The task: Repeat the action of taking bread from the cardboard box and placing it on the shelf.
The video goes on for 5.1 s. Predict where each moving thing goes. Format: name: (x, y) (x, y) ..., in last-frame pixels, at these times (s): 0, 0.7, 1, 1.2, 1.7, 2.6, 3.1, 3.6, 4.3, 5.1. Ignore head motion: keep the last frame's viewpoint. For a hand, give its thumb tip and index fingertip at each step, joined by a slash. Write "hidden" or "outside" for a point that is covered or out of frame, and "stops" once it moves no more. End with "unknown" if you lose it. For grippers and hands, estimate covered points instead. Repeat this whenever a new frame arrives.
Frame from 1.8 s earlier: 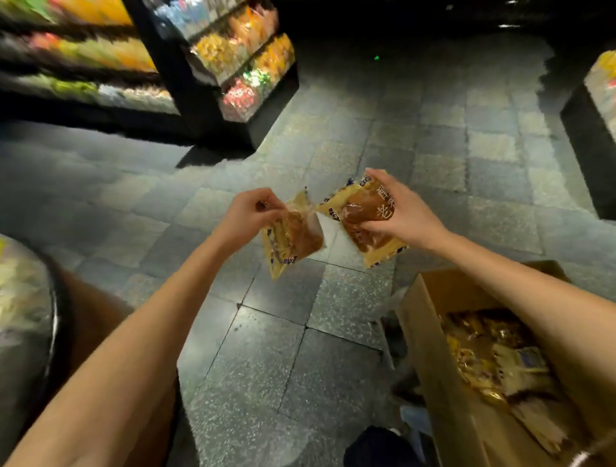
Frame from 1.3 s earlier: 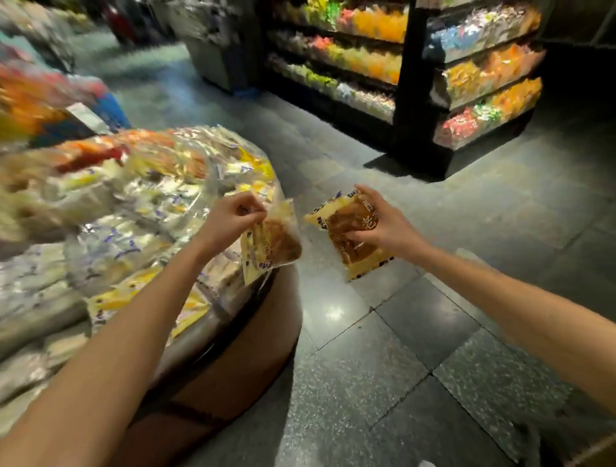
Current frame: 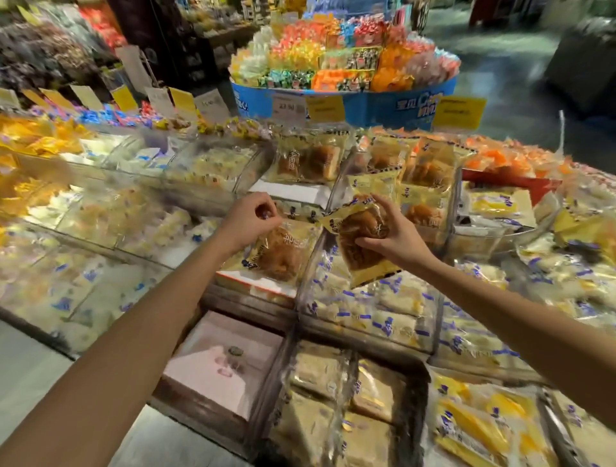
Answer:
brown bread in yellow-edged clear wrapper: (279, 252) (242, 155) (265, 156) (273, 159) (274, 162) (275, 161) (260, 159) (260, 159) hidden hidden
brown bread in yellow-edged clear wrapper: (362, 238) (298, 165) (306, 160) (308, 162) (306, 170) (315, 171) (305, 169) (305, 169) hidden hidden
left hand: (282, 221)/(277, 219) (261, 141)/(250, 137) (289, 141)/(279, 141) (294, 143)/(296, 139) (285, 189)/(286, 149) (281, 191)/(291, 152) (281, 184)/(294, 145) (353, 237)/(383, 202) unknown
right hand: (357, 243)/(369, 194) (291, 164)/(314, 133) (301, 161)/(324, 136) (302, 162)/(329, 140) (296, 181)/(308, 153) (304, 193)/(308, 157) (296, 186)/(309, 149) (380, 258)/(406, 223) unknown

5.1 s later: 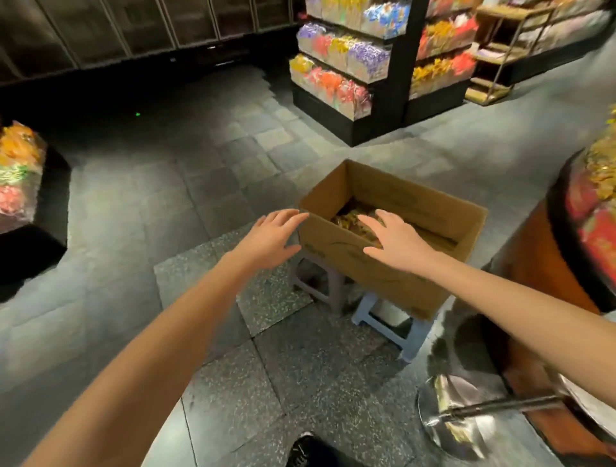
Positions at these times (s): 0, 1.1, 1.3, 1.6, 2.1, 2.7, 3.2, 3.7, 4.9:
square bread in yellow-edged clear wrapper: hidden (381, 210) (381, 210) (381, 210) (381, 210) (387, 215) (389, 209) (386, 188) (299, 108)
flat beige toast packet: hidden (399, 231) (399, 231) (399, 231) (399, 231) (401, 237) (406, 227) (408, 199) (324, 104)
left hand: (300, 244)/(305, 210) (369, 186)/(374, 177) (362, 194)/(366, 187) (358, 215)/(362, 211) (365, 229)/(385, 222) (376, 232)/(389, 224) (381, 217)/(386, 212) (378, 187)/(384, 190) (285, 103)/(284, 95)
right hand: (363, 245)/(361, 212) (409, 190)/(410, 176) (400, 202)/(400, 188) (386, 220)/(386, 206) (392, 245)/(393, 229) (398, 250)/(399, 233) (404, 238)/(409, 223) (405, 214)/(410, 199) (327, 125)/(314, 97)

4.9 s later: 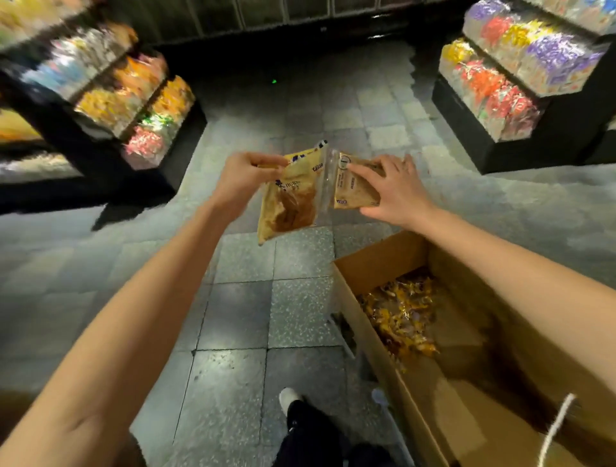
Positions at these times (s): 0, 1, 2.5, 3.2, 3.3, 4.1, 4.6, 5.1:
flat beige toast packet: (356, 181) outside hidden hidden hidden hidden hidden hidden
left hand: (285, 176)/(288, 163) outside unknown
right hand: (357, 208)/(351, 162) outside unknown

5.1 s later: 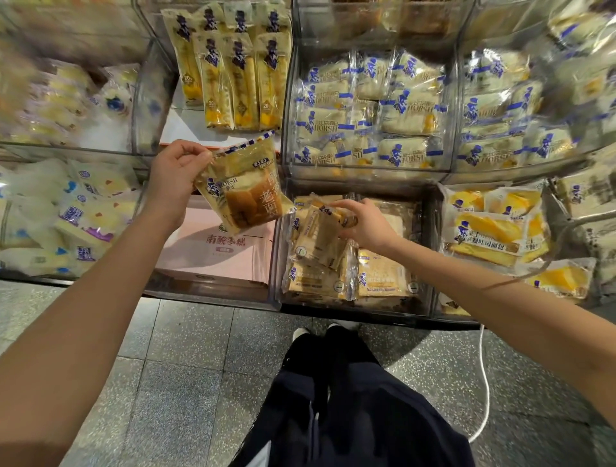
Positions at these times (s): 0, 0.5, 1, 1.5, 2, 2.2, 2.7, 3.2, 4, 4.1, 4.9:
square bread in yellow-edged clear wrapper: (246, 187) (241, 194) (249, 189) (247, 195) (221, 163) (205, 122) outside outside outside outside outside
flat beige toast packet: (322, 236) (318, 248) (319, 266) (317, 265) (329, 263) stops
left hand: (207, 158)/(206, 155) (202, 166)/(202, 165) (213, 164)/(212, 162) (209, 171)/(209, 167) (180, 117)/(177, 115) (160, 71)/(155, 68) outside outside outside outside outside
right hand: (335, 231)/(330, 203) (322, 228)/(305, 217) (324, 283)/(299, 248) (323, 299)/(300, 256) (295, 179)/(293, 146) (275, 125)/(274, 86) (252, 11)/outside outside outside outside (261, 4)/outside

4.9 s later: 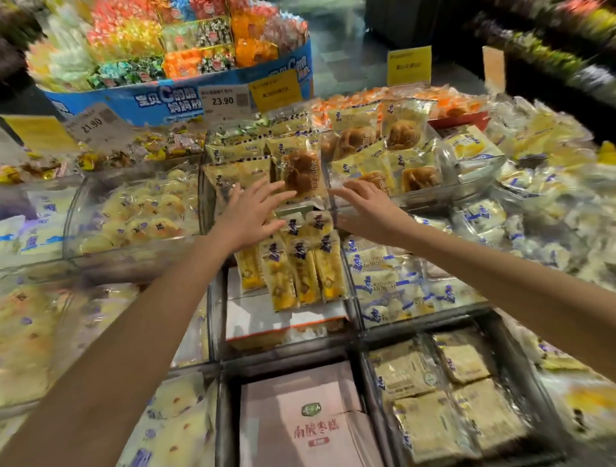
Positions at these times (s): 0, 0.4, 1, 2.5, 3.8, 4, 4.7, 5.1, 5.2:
left hand: (286, 219)/(292, 187) (402, 253)/(419, 216) outside unknown
right hand: (336, 224)/(332, 188) (459, 274)/(460, 228) outside unknown

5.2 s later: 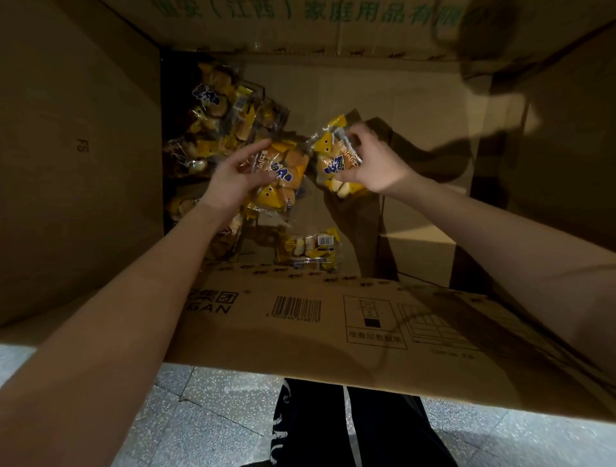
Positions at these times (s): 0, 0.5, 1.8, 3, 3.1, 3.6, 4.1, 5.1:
small yellow cartoon snack packet: (279, 174) (262, 151) hidden hidden outside outside outside outside
small yellow cartoon snack packet: (337, 160) (357, 132) hidden outside outside hidden outside outside
left hand: (275, 179)/(271, 142) (246, 143)/(246, 112) unknown
right hand: (335, 177)/(345, 131) (357, 160)/(353, 92) unknown

